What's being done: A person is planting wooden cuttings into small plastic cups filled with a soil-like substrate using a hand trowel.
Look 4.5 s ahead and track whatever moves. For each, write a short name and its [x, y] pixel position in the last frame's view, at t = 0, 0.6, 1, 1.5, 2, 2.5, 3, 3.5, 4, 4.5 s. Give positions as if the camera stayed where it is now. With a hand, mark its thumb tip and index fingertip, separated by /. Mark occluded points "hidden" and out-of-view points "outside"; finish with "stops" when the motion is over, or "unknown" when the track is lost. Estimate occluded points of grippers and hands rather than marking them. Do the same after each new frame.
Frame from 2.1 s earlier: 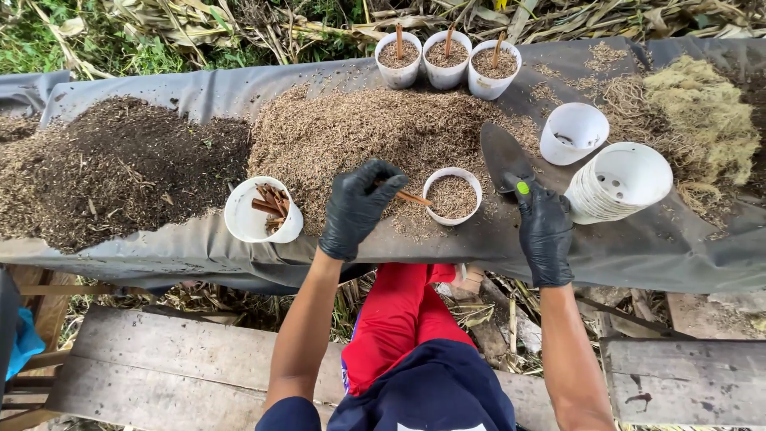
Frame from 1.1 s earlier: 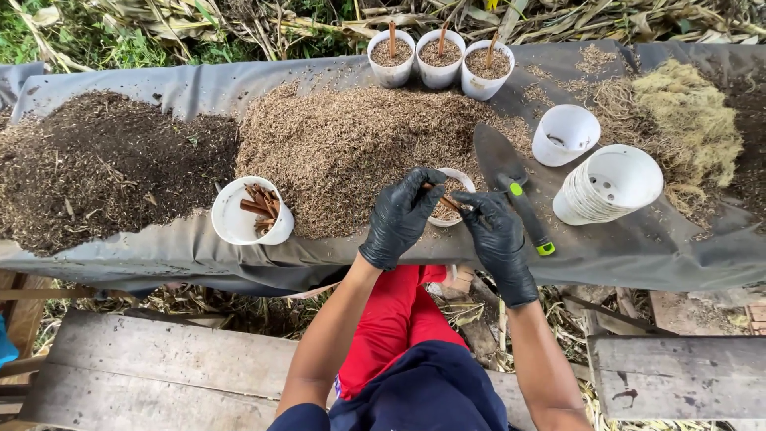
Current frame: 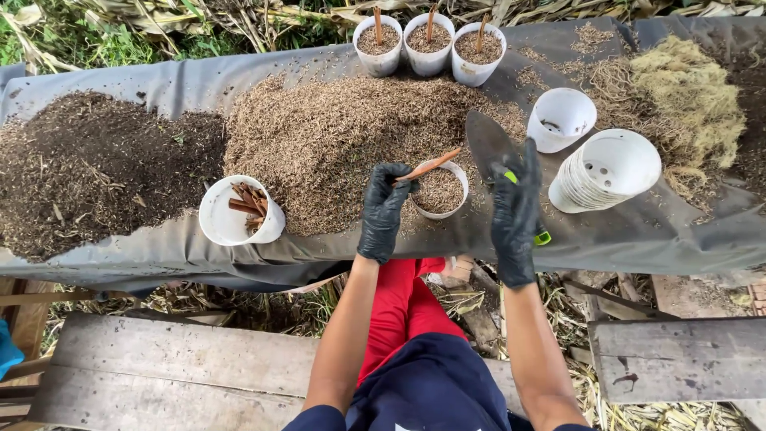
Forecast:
reddish-brown wooden cutting: [427, 166] [420, 176] [423, 177] [424, 173] [426, 170] [429, 173] [426, 179] [437, 186] [434, 182] [424, 183]
left hand: [409, 178]/[407, 171] [415, 180]/[411, 173] [410, 181]/[410, 174] [406, 180]/[409, 177] [410, 184]/[410, 180] [412, 187]/[413, 180] [409, 186]/[412, 180] [417, 192]/[419, 186] [413, 191]/[415, 184] [421, 182]/[416, 171]
right hand: [484, 165]/[508, 139] [443, 177]/[438, 152] [459, 183]/[456, 146] [453, 183]/[459, 165] [458, 177]/[463, 164] [458, 176]/[465, 160] [453, 179]/[457, 161] [437, 185]/[447, 166] [437, 186]/[449, 162] [456, 178]/[446, 172]

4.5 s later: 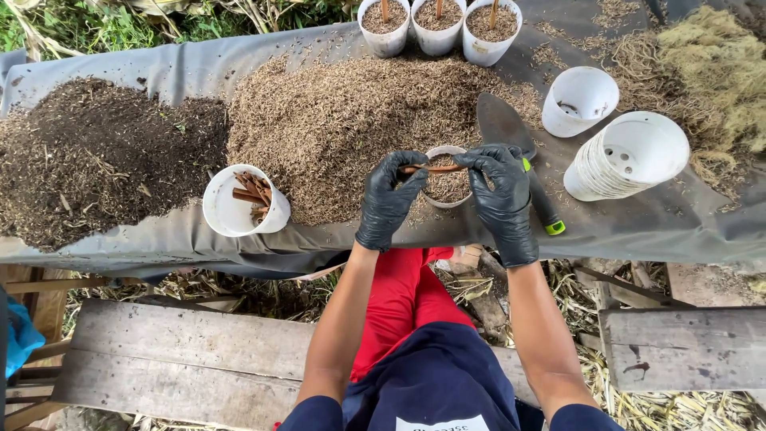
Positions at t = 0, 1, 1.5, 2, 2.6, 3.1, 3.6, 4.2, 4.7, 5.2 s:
reddish-brown wooden cutting: [433, 169] [474, 163] [468, 167] [465, 169] [461, 170] [458, 166] [455, 163] stops
left hand: [430, 167]/[426, 156] [445, 201]/[417, 154] [447, 202]/[417, 153] [441, 197]/[418, 154] stops
right hand: [468, 163]/[457, 157] [466, 157]/[470, 156] [459, 158]/[463, 160] [455, 161]/[460, 166] [449, 161]/[457, 168] [445, 163]/[453, 170] [440, 160]/[451, 162] [440, 163]/[450, 166] [443, 162]/[452, 167] [435, 164]/[444, 156]

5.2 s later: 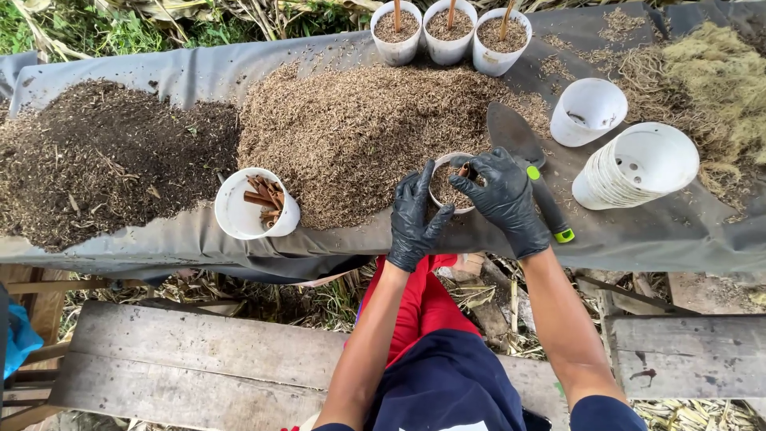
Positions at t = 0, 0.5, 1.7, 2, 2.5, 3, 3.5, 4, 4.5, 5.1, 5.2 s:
left hand: [454, 207]/[431, 162] [453, 207]/[429, 165] [451, 203]/[448, 186] [455, 204]/[452, 175] [459, 205]/[453, 175] [456, 213]/[451, 190] [452, 220]/[453, 189] [447, 218]/[448, 182] [458, 211]/[445, 168] stops
right hand: [448, 174]/[456, 166] [465, 204]/[471, 195] [463, 213]/[465, 190] [459, 219]/[464, 189] [452, 224]/[464, 184] [458, 229]/[464, 195] [457, 229]/[459, 198] [461, 228]/[463, 197] [458, 225]/[467, 185] [451, 221]/[459, 176] [452, 223]/[458, 179]

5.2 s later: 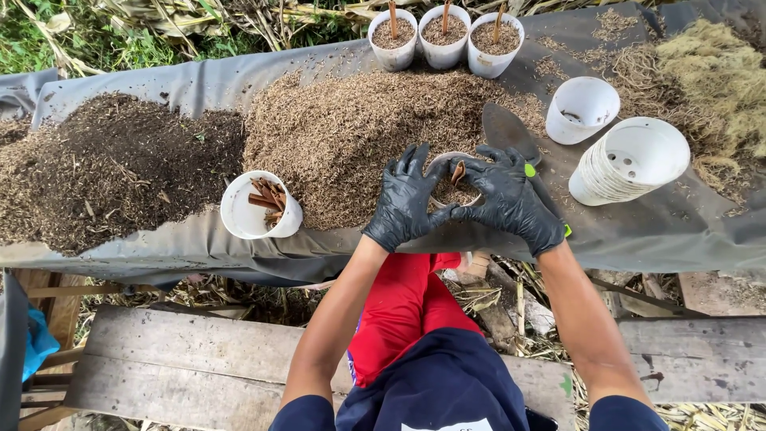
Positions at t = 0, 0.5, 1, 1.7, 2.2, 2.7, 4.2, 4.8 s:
left hand: [459, 212]/[445, 163] [453, 209]/[444, 164] [451, 209]/[447, 193] [448, 213]/[440, 206] [451, 219]/[448, 193] [451, 221]/[448, 190] [455, 218]/[453, 194] [454, 213]/[442, 197]
right hand: [450, 220]/[455, 177] [454, 222]/[462, 178] [463, 218]/[470, 193] [452, 221]/[461, 204] [450, 218]/[460, 196] stops

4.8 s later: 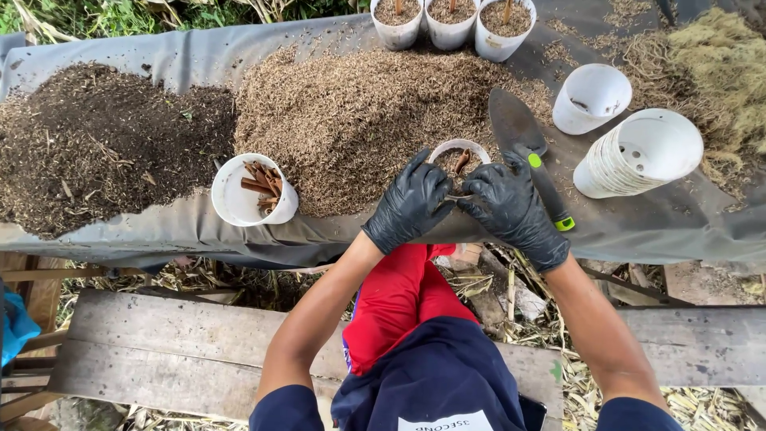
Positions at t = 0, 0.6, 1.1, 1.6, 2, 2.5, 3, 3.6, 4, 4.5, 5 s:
dark hand trowel with green accents: [529, 154] [529, 154] [529, 154] [529, 154] [527, 155] [559, 88] [548, 80] [510, 113] [512, 114] [507, 108] [523, 113]
left hand: [455, 204]/[443, 188] [445, 195]/[432, 193] [454, 199]/[441, 187] [459, 204]/[450, 185] [458, 194]/[432, 143] [466, 196]/[438, 143] [467, 197]/[438, 143] [476, 197]/[466, 150] [463, 170]/[460, 139] [460, 159]/[459, 151] [459, 162]/[459, 154]
right hand: [456, 203]/[465, 183] [468, 208]/[476, 202] [460, 204]/[460, 190] [466, 201]/[467, 188] [512, 178]/[530, 150] [520, 130]/[564, 97] [519, 102]/[571, 70] [488, 134]/[520, 100] [491, 135]/[518, 111] [483, 121]/[500, 110] [494, 125]/[514, 117]

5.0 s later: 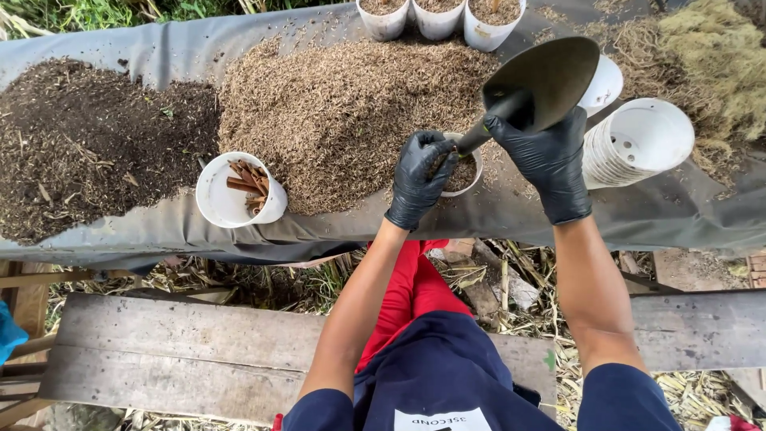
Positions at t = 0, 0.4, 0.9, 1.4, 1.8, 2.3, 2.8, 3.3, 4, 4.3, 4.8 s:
dark hand trowel with green accents: [517, 103] [507, 119] [510, 122] [505, 136] [519, 137] [516, 144] [506, 149] [511, 138] [524, 100] [504, 100] [482, 98]
left hand: [453, 154]/[452, 146] [451, 153]/[452, 146] [452, 152]/[450, 144] [454, 152]/[452, 146] [453, 151]/[452, 145] [453, 152]/[453, 143] [454, 152]/[452, 145] [453, 153]/[452, 145] [461, 164]/[450, 131] [468, 187]/[429, 123] [467, 190]/[426, 127]
right hand: [488, 115]/[508, 107] [488, 123]/[507, 120] [489, 139]/[511, 125] [485, 141]/[502, 139] [490, 139]/[516, 138] [490, 148]/[514, 143] [481, 149]/[504, 150] [489, 143]/[507, 142] [491, 110]/[510, 112] [479, 113]/[495, 112] [462, 113]/[474, 109]

